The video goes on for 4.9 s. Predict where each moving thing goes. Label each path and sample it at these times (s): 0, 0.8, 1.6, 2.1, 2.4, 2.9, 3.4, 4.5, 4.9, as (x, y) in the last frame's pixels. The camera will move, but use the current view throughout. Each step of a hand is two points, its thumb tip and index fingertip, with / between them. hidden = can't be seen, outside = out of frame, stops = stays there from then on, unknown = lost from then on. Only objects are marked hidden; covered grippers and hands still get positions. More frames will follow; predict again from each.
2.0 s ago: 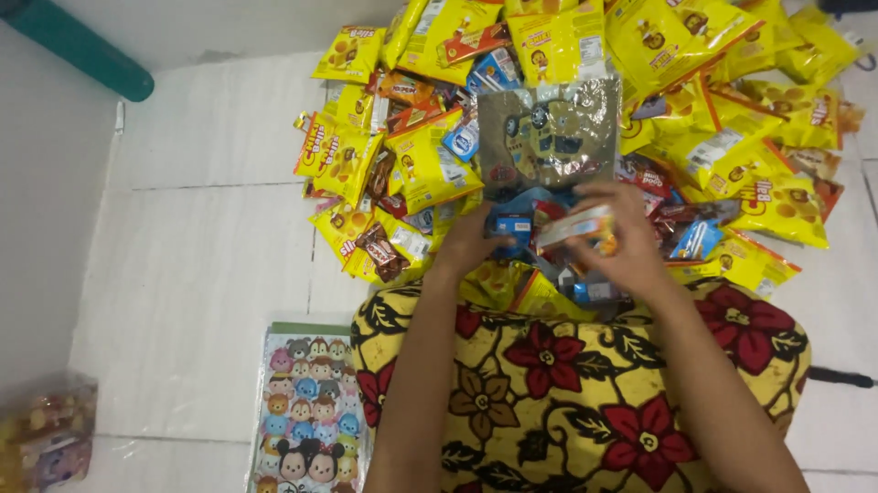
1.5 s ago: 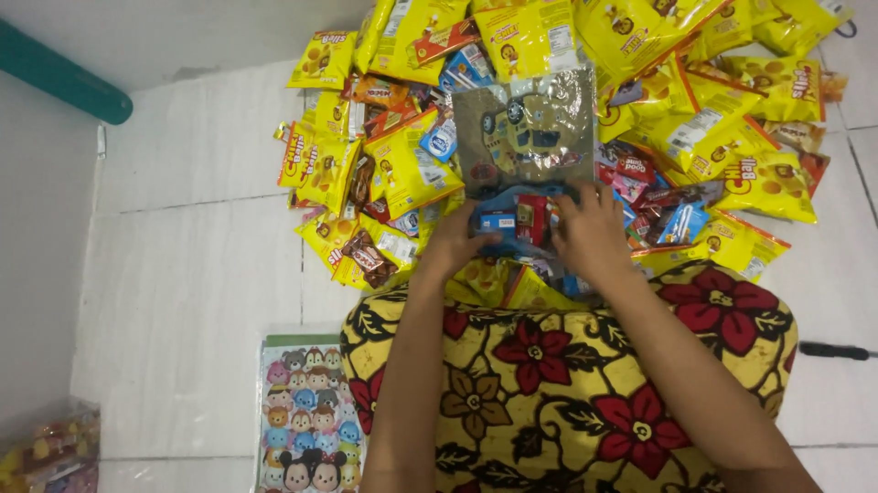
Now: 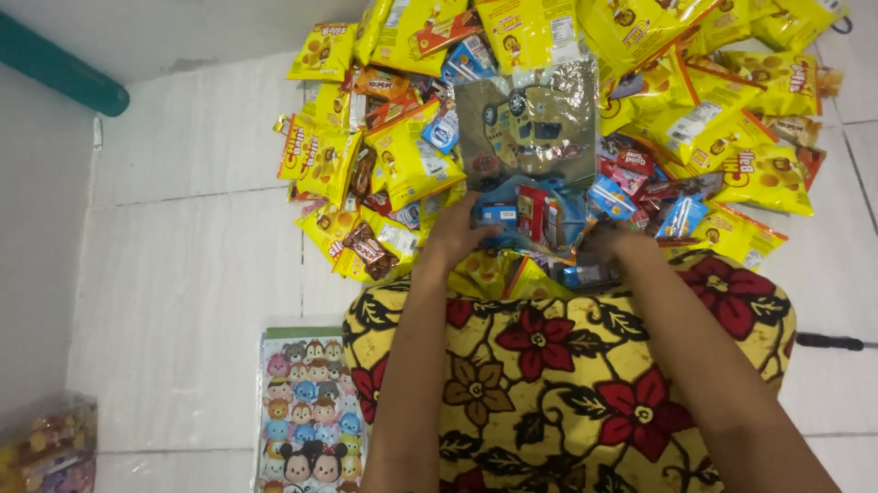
blue Tayo plastic goodie bag: (528, 162) (526, 161) (528, 163) (528, 158) (528, 159) (529, 162) (526, 163) (511, 169) (519, 160)
small pink wrapped candy: hidden hidden (602, 196) (536, 216) hidden hidden hidden hidden hidden
left hand: (501, 226)/(480, 194) (502, 225)/(480, 193) (498, 227)/(480, 197) (502, 232)/(486, 202) (501, 230)/(484, 198) (503, 231)/(479, 195) (499, 231)/(475, 197) (485, 233)/(466, 209) (498, 229)/(476, 201)
right hand: (595, 265)/(592, 245) (578, 256)/(581, 250) (590, 220)/(605, 210) (528, 226)/(533, 205) (566, 183)/(572, 167) (715, 156)/(720, 149) (767, 162)/(758, 162) (800, 194)/(797, 185) (794, 188)/(799, 178)

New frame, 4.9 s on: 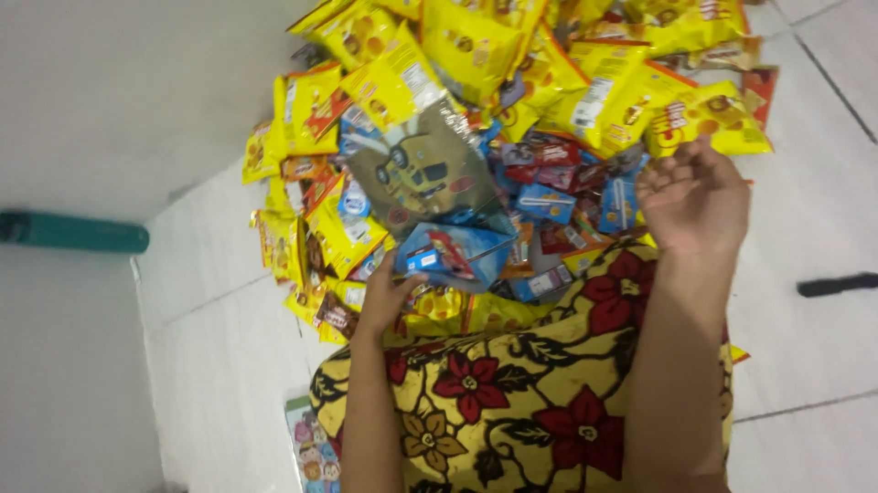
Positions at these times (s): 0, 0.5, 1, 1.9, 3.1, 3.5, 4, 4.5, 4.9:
small pink wrapped candy: hidden hidden hidden hidden (354, 279) (403, 239) (423, 239) (423, 242) hidden
left hand: (427, 273)/(410, 246) (422, 272)/(409, 244) (394, 266)/(385, 243) (386, 277)/(388, 264) (386, 274)/(387, 274) (397, 242)/(391, 231) (414, 240)/(419, 237) (415, 238)/(421, 239) (393, 236)/(397, 228)
right hand: (694, 151)/(704, 134) (590, 152)/(581, 151) (462, 299)/(438, 266) (448, 297)/(431, 255) (448, 292)/(427, 251) (452, 295)/(430, 261) (449, 299)/(435, 267) stops

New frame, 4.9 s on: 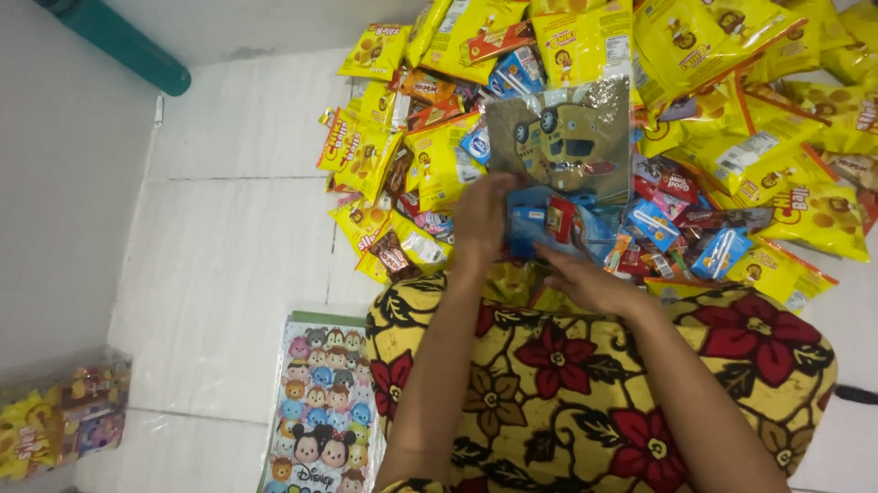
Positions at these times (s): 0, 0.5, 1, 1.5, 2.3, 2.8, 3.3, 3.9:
blue Tayo plastic goodie bag: (560, 173) (557, 178) (560, 180) (562, 169) (564, 180) (560, 183) (562, 180) (579, 170)
left hand: (511, 194)/(518, 188) (507, 230)/(502, 216) (507, 225)/(507, 224) (484, 201)/(485, 209) (504, 224)/(503, 202) (512, 237)/(502, 213) (505, 237)/(499, 232) (521, 232)/(524, 231)
right hand: (546, 280)/(533, 241) (617, 230)/(619, 215) (597, 248)/(601, 237) (627, 218)/(631, 212) (630, 200)/(633, 199) (610, 219)/(615, 206) (599, 224)/(605, 226) (624, 201)/(624, 206)

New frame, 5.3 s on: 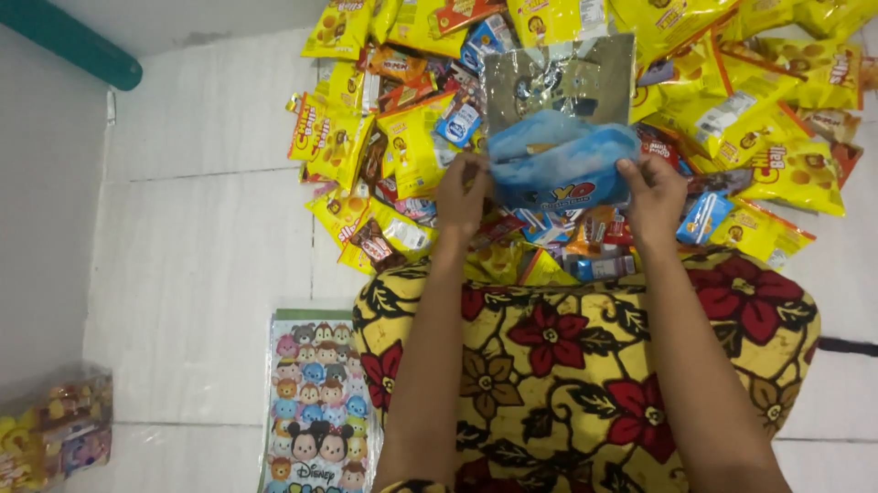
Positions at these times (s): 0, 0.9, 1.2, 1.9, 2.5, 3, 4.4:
blue Tayo plastic goodie bag: (560, 134) (585, 83) (574, 116) (572, 127) (553, 91) stops
left hand: (483, 169)/(487, 165) (380, 56)/(390, 64) (406, 85)/(417, 85) (513, 225)/(491, 181) (528, 176)/(499, 159) (512, 157)/(482, 160) (530, 182)/(507, 169)
right hand: (619, 160)/(619, 168) outside outside/(754, 38) (585, 222)/(597, 190) (572, 172)/(581, 162) (560, 202)/(570, 183) (581, 194)/(575, 158)

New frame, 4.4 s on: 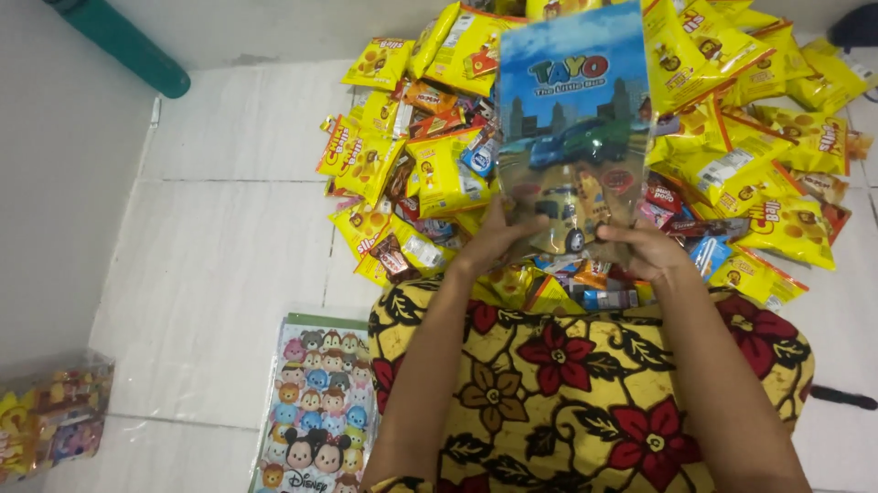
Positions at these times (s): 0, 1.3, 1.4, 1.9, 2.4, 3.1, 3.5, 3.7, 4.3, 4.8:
blue Tayo plastic goodie bag: (571, 140) (553, 151) (553, 150) (557, 154) (568, 149) (576, 149) (595, 142) (600, 143) (600, 131) (570, 153)
left hand: (547, 214)/(524, 201) (538, 215)/(512, 193) (539, 214)/(515, 194) (542, 216)/(522, 204) (515, 199)/(512, 202) (499, 187)/(500, 196) (530, 222)/(526, 221) (529, 222)/(530, 221) (513, 203)/(518, 208) (546, 232)/(540, 211)
right hand: (591, 231)/(587, 198) (569, 234)/(579, 218) (574, 230)/(584, 218) (579, 228)/(585, 219) (586, 217)/(594, 210) (591, 218)/(596, 216) (607, 209)/(615, 209) (613, 209)/(616, 207) (623, 207)/(633, 206) (592, 228)/(594, 216)

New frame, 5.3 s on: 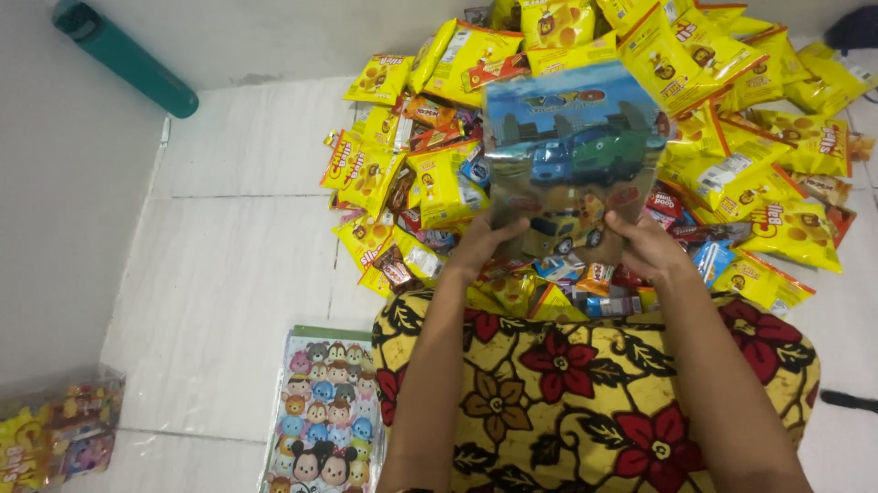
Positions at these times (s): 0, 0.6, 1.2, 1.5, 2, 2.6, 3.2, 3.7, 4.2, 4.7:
blue Tayo plastic goodie bag: (569, 164) (551, 193) (532, 200) (533, 215) (529, 196) (529, 196) (528, 187) (504, 188) (508, 213) (519, 276)
yellow Chiki Balls snack bag: (446, 186) (446, 186) (446, 186) (446, 186) (446, 186) (423, 196) (393, 187) (346, 196) (269, 249) hidden
left hand: (534, 221)/(524, 204) (517, 239)/(497, 210) (472, 201)/(471, 188) (472, 198)/(466, 177) (447, 192)/(432, 168) (428, 217)/(427, 224) (396, 217)/(395, 217) (378, 226)/(392, 196) (375, 207)/(378, 187) (381, 230)/(245, 130)
right hand: (603, 213)/(596, 200) (593, 234)/(593, 232) (601, 221)/(598, 221) (617, 225)/(615, 203) (697, 191)/(712, 170) (694, 195)/(700, 186) (595, 148)/(593, 145) (556, 102)/(567, 79) (596, 136)/(602, 112) (603, 222)/(613, 197)

